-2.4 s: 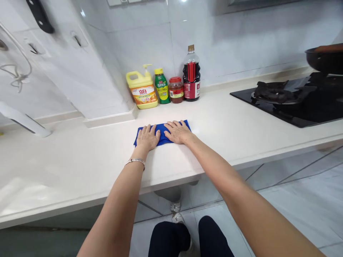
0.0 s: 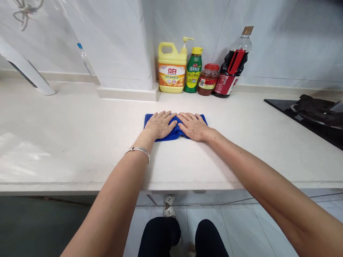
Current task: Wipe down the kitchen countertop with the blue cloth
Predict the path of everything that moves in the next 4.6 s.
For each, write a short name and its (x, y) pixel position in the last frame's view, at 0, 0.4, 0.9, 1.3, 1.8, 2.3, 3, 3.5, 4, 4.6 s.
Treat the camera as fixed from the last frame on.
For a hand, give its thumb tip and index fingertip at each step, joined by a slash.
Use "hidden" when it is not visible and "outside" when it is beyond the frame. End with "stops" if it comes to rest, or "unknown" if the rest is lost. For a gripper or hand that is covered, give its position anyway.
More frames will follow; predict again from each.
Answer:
blue cloth: (176, 126) (174, 118) (175, 124) (178, 138) (194, 153) (223, 159) (239, 156) (222, 154) (182, 149) (180, 146)
left hand: (176, 121)/(175, 114) (174, 113)/(173, 107) (174, 120)/(173, 112) (178, 135)/(176, 124) (195, 151)/(191, 136) (229, 157)/(219, 140) (247, 154)/(236, 138) (227, 152)/(220, 137) (183, 147)/(182, 133) (180, 143)/(178, 130)
right hand: (178, 124)/(177, 116) (176, 115)/(175, 109) (178, 121)/(175, 113) (183, 137)/(179, 125) (201, 155)/(194, 137) (234, 162)/(222, 142) (248, 157)/(235, 140) (229, 154)/(220, 138) (187, 150)/(184, 135) (183, 144)/(180, 131)

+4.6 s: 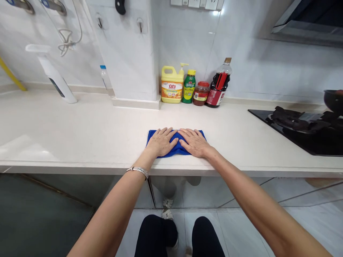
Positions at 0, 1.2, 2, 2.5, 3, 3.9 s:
blue cloth: (177, 143) (174, 139) (216, 135) (248, 151) (223, 161) (248, 164)
left hand: (177, 140)/(176, 131) (116, 138)/(121, 136) (114, 136)/(117, 135) stops
right hand: (179, 141)/(177, 132) (163, 134)/(166, 125) (210, 129)/(209, 125) (242, 146)/(238, 138) (217, 160)/(219, 145) (247, 167)/(242, 154)

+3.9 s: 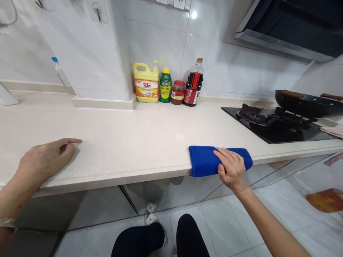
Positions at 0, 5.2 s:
blue cloth: (220, 160) (225, 151)
right hand: (219, 164)/(214, 151) (219, 145)/(213, 138)

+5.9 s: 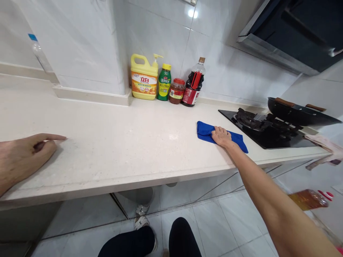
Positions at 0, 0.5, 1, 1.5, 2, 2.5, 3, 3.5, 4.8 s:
blue cloth: (221, 136) (197, 131) (182, 135) (176, 142) (176, 150) (176, 157) (161, 165) (149, 160) (157, 134)
right hand: (213, 131)/(213, 129) (190, 127)/(190, 125) (174, 131)/(174, 125) (170, 137)/(169, 129) (171, 146)/(167, 136) (173, 154)/(167, 142) (157, 165)/(153, 147) (144, 159)/(141, 144) (152, 130)/(149, 123)

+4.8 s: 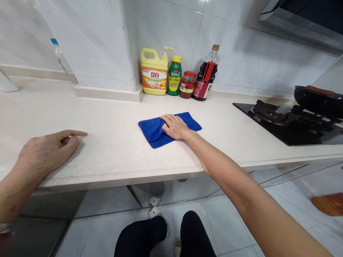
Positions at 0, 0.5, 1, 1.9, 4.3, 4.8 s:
blue cloth: (168, 128) (180, 126) (193, 128) (207, 138) (206, 122) (240, 134)
right hand: (163, 125)/(160, 118) (174, 122)/(172, 116) (186, 123)/(185, 117) (200, 134)/(198, 126) (200, 117)/(199, 112) (233, 129)/(230, 123)

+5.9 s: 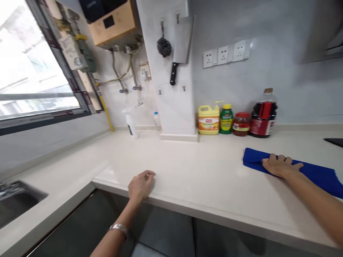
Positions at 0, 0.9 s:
blue cloth: (292, 171) (215, 183)
right hand: (264, 157)/(270, 159) (202, 184)/(195, 174)

